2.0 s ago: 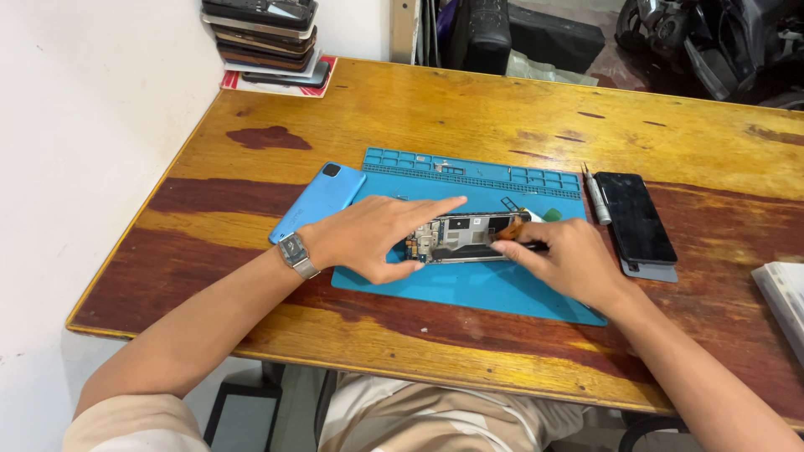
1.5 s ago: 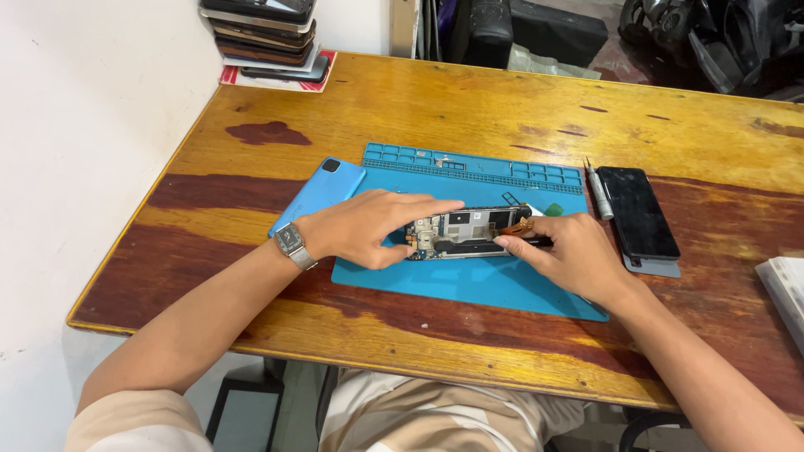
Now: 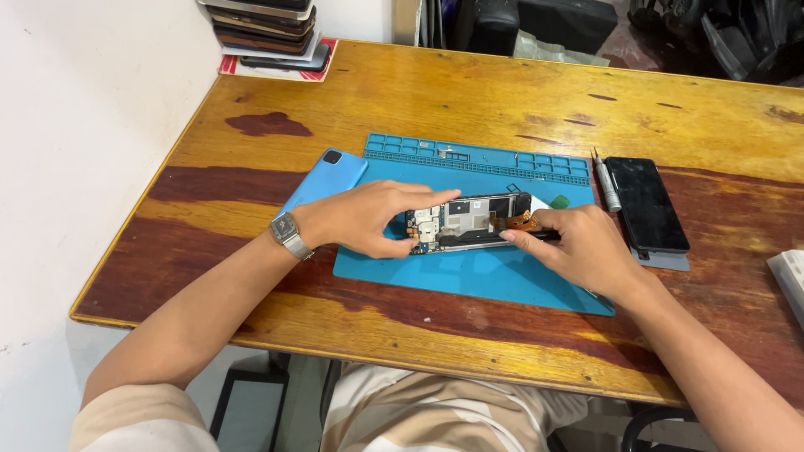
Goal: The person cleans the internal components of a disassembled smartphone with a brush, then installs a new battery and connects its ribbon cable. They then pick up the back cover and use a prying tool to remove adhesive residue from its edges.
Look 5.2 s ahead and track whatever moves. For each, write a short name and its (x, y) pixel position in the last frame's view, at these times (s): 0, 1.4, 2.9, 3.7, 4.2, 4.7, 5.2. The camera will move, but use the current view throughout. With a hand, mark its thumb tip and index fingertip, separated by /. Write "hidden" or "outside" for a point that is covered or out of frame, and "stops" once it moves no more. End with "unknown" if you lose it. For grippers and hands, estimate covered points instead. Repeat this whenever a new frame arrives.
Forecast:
disassembled smartphone: (467, 223) (468, 223) (467, 222) (466, 224) (461, 222) (461, 223) (447, 238)
black-handled cleaning brush: (500, 236) (496, 234) (487, 235) (510, 246) (491, 277) (550, 184) (546, 194)
left hand: (407, 246)/(461, 189) (410, 244)/(460, 189) (410, 243)/(461, 187) (409, 245)/(460, 188) (430, 242)/(452, 195) (437, 263)/(448, 191) (411, 264)/(443, 197)
right hand: (509, 240)/(533, 236) (509, 234)/(531, 230) (500, 243)/(513, 242) (496, 257)/(512, 255) (500, 289)/(496, 250) (553, 191)/(566, 191) (549, 204)/(565, 183)

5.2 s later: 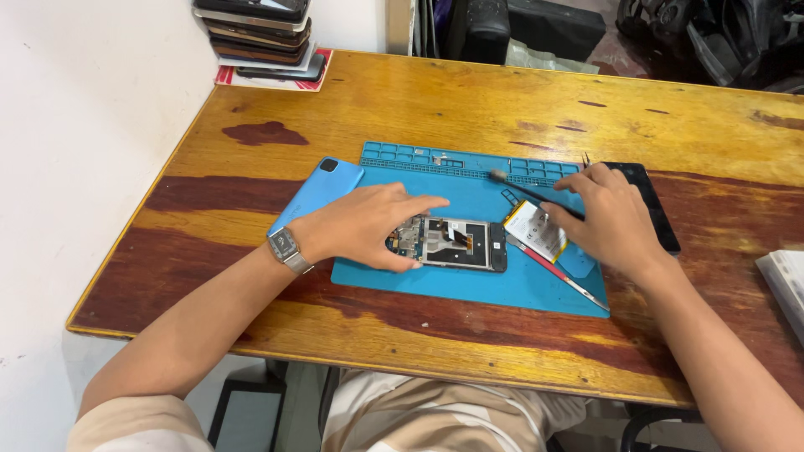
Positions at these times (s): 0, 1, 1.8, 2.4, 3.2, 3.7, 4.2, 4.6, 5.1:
white phone battery with yellow edges: (536, 230) (543, 206) (491, 230) (447, 240) (449, 244) (454, 245) (457, 243) (450, 239) (441, 243)
left hand: (411, 268)/(441, 202) (433, 277)/(446, 234) (436, 277)/(432, 255) (423, 269)/(420, 245) (418, 273)/(426, 228) (429, 274)/(431, 219) (430, 273)/(429, 216) (445, 253)/(440, 213) (434, 249)/(442, 213)
right hand: (546, 208)/(561, 187) (548, 202)/(555, 204) (514, 220)/(499, 188) (459, 247)/(452, 212) (461, 271)/(463, 242) (468, 281)/(464, 247) (468, 281)/(460, 223) (465, 277)/(470, 215) (467, 250)/(445, 228)

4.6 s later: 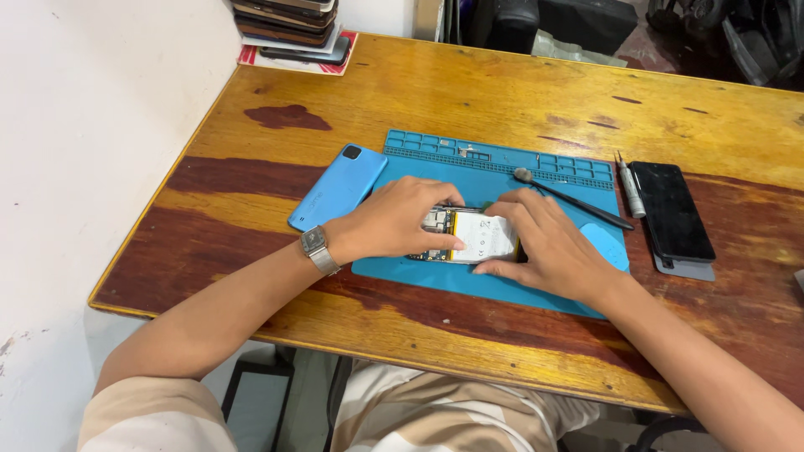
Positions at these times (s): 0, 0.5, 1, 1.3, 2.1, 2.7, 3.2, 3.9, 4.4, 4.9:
left hand: (461, 249)/(457, 208) (450, 244)/(460, 208) (444, 245)/(459, 210) (444, 246)/(460, 212) (450, 244)/(461, 211) (445, 224)/(460, 207) (443, 235)/(462, 207) stops
right hand: (480, 275)/(488, 212) (483, 248)/(463, 224) (499, 242)/(451, 227) (491, 246)/(450, 226) (479, 245)/(479, 204) (477, 248)/(479, 201) (477, 246)/(472, 207) (473, 264)/(448, 228) (469, 263)/(447, 229) (470, 265)/(455, 227)

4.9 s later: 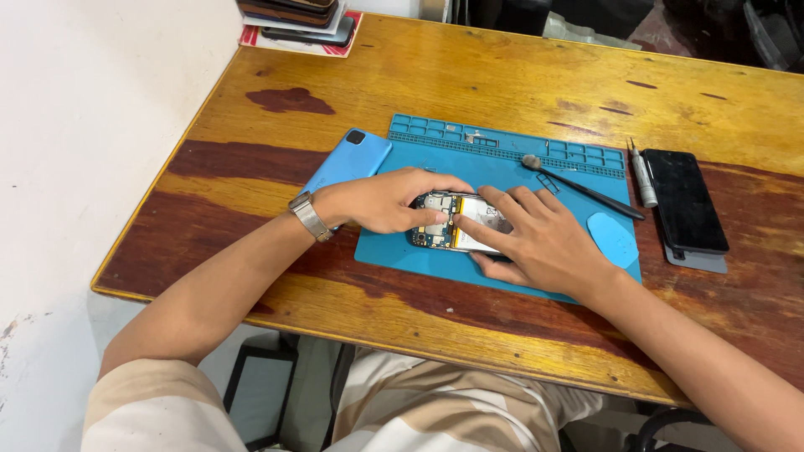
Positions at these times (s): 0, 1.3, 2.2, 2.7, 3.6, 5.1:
right hand: (476, 255)/(461, 216) (479, 256)/(457, 232) (480, 256)/(451, 230) (481, 255)/(455, 232) (478, 256)/(452, 227) (473, 255)/(461, 214)

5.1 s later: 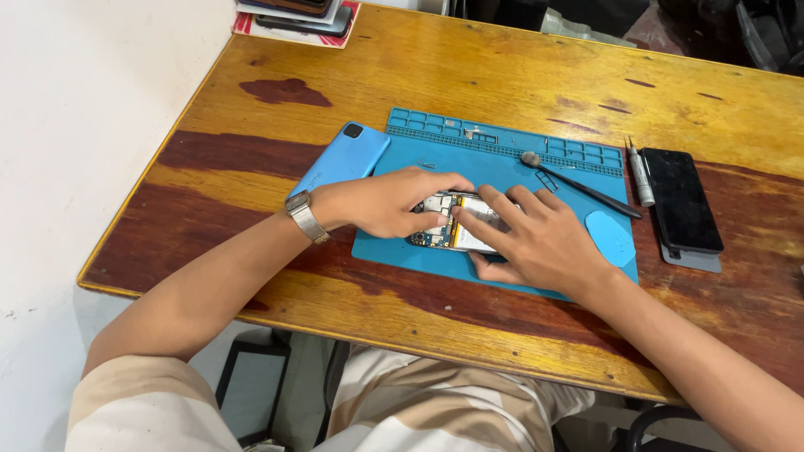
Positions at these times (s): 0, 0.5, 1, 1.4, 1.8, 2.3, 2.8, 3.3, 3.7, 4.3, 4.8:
left hand: (442, 224)/(474, 196) (445, 222)/(479, 191) (447, 226)/(474, 194) (444, 227)/(473, 196) (443, 228)/(470, 199) (440, 230)/(471, 200) (442, 229)/(468, 200) (448, 232)/(471, 202) (449, 232)/(471, 206) (449, 231)/(468, 203) (441, 245)/(470, 208)
right hand: (474, 253)/(463, 212) (475, 261)/(466, 211) (471, 258)/(464, 215) (474, 258)/(463, 215) (475, 258)/(454, 220) (478, 259)/(448, 230) (479, 261)/(452, 233) (477, 265)/(455, 223) (479, 262)/(458, 217) (479, 265)/(452, 240) (478, 268)/(485, 185)

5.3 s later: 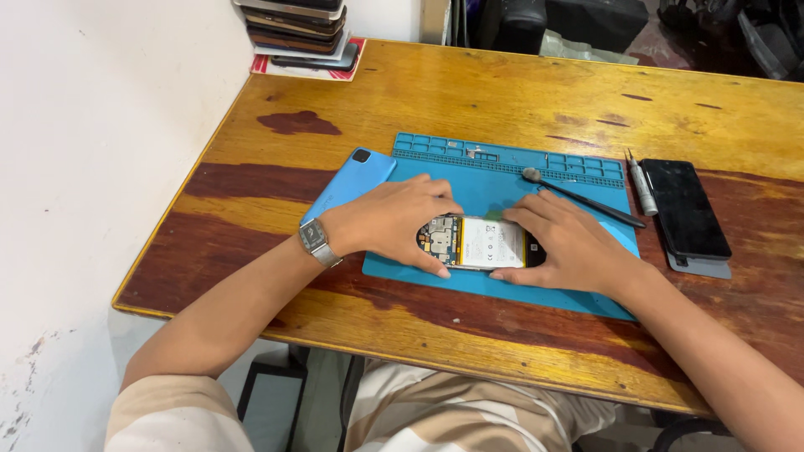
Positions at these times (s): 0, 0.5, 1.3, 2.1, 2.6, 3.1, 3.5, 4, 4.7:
disassembled smartphone: (479, 244) (478, 245) (478, 215) (484, 268) stops
white phone battery with yellow edges: (491, 244) (489, 246) (488, 224) (488, 284) stops
left hand: (440, 279)/(457, 218) (423, 275)/(429, 213) (459, 180)/(468, 179) (497, 231)/(501, 232) (500, 227)/(501, 234) (503, 230)/(502, 240) (508, 233)/(498, 246) stops
right hand: (495, 283)/(506, 217) (495, 284)/(507, 224) (484, 249)/(498, 212) (514, 243)/(511, 221) (519, 232)/(515, 223) (523, 228)/(520, 225) (527, 227)/(524, 226) (529, 224)/(526, 225) (533, 223)/(528, 226)

